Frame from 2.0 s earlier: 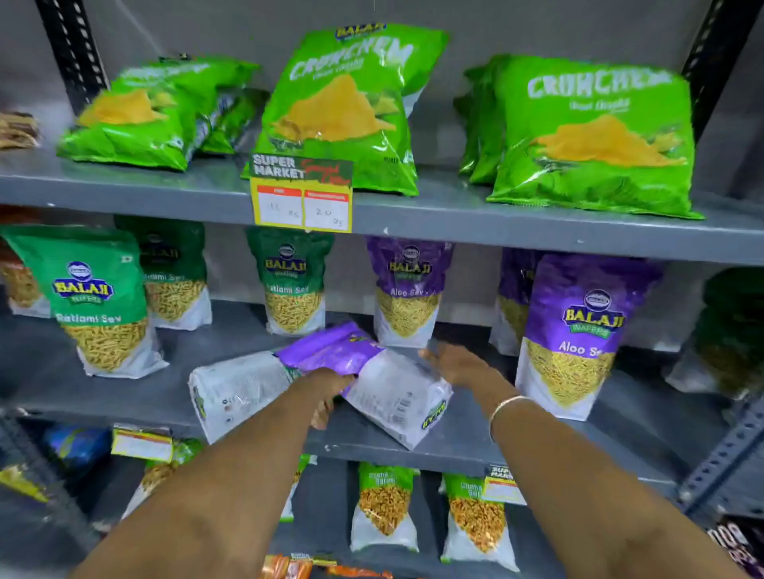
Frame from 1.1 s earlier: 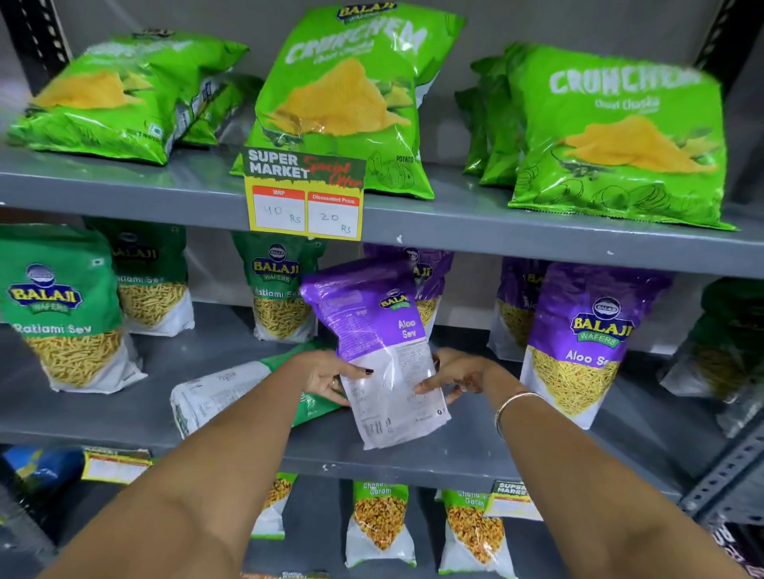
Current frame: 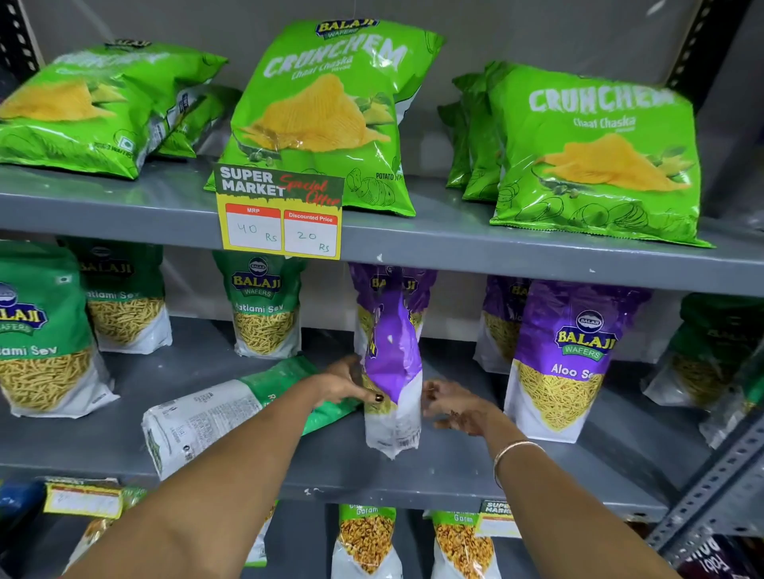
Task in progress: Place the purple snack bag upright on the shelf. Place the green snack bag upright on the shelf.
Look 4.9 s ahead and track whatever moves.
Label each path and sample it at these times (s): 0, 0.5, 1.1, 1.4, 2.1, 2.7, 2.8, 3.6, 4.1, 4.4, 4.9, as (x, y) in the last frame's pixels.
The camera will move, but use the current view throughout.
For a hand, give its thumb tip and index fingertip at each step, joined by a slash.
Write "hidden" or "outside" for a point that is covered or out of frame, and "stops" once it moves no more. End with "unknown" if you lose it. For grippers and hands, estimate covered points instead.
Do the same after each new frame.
purple Aloo Sev snack bag: (392, 368) (406, 359) (403, 352) stops
green Ratlami Sev snack bag: (239, 412) (239, 412) (239, 412) (239, 412) (89, 435) (149, 337) (159, 332) (173, 343) (185, 343) (210, 339) (216, 337)
left hand: (377, 402)/(366, 364) (384, 403)/(365, 356) (378, 401)/(360, 367) (314, 378)/(298, 363) (191, 415)/(175, 424) (198, 390)/(201, 359) (199, 388)/(200, 355) (179, 400)/(195, 366) (199, 400)/(213, 352) (202, 389)/(203, 359) (217, 380)/(197, 358)
right hand: (422, 417)/(414, 397) (421, 402)/(426, 382) (413, 409)/(414, 372) (419, 431)/(432, 433) (239, 425)/(228, 427) (237, 368)/(265, 340) (238, 366)/(268, 337) (223, 390)/(240, 368) (208, 410)/(247, 370) (257, 392)/(280, 359) (240, 385)/(264, 352)

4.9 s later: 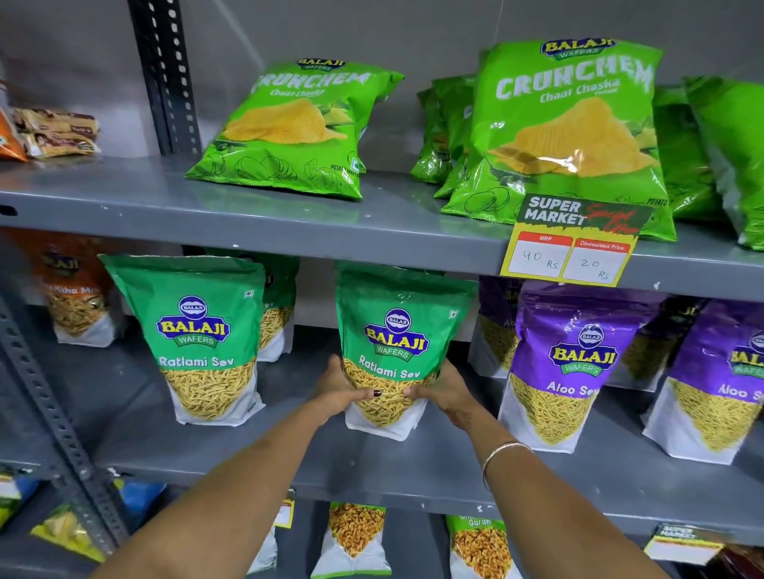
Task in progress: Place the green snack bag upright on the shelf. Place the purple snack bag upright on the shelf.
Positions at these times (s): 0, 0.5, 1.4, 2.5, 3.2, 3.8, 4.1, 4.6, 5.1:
green Ratlami Sev snack bag: (394, 352) (391, 348) (391, 348) (391, 348) (394, 358) (394, 384) (393, 387) (388, 393) (388, 393)
green Ratlami Sev snack bag: (198, 339) (198, 339) (190, 354) (171, 370) stops
left hand: (374, 392)/(349, 369) (289, 408)/(269, 441) (172, 431)/(173, 403) (226, 487)/(207, 508) (366, 420)/(352, 398) (366, 449)/(350, 420) (365, 448)/(350, 421) (355, 504)/(331, 501) (540, 432)/(489, 394)
right hand: (403, 399)/(412, 364) (373, 440)/(380, 458) (191, 437)/(227, 391) (347, 445)/(375, 439) (403, 431)/(415, 395) (403, 455)/(423, 411) (406, 459)/(422, 416) (452, 460)/(475, 450) (568, 427)/(584, 401)

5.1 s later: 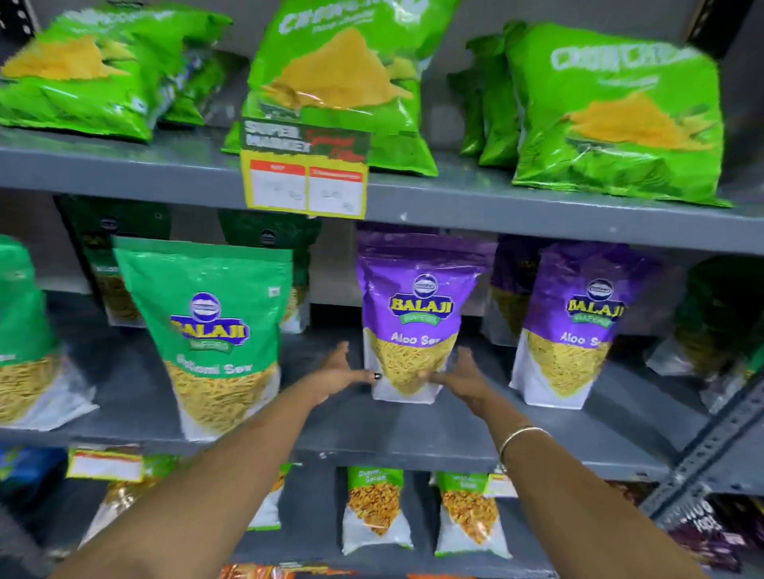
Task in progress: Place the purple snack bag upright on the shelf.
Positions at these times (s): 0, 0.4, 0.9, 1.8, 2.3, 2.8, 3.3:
purple Aloo Sev snack bag: (418, 319) (412, 332) (418, 354) stops
purple Aloo Sev snack bag: (578, 326) (578, 326) (578, 326) (574, 325) (547, 326) (562, 354) (568, 363)
left hand: (384, 381)/(355, 351) (386, 402)/(376, 378) (404, 426)/(369, 397) (485, 464)/(481, 475) (566, 384)/(515, 361) (580, 424)/(554, 400) (581, 433)/(548, 407)
right hand: (418, 377)/(444, 354) (420, 401)/(432, 361) (426, 422)/(440, 381) (544, 412)/(581, 391) (581, 385)/(590, 365) (603, 420)/(599, 389) (616, 432)/(616, 401)

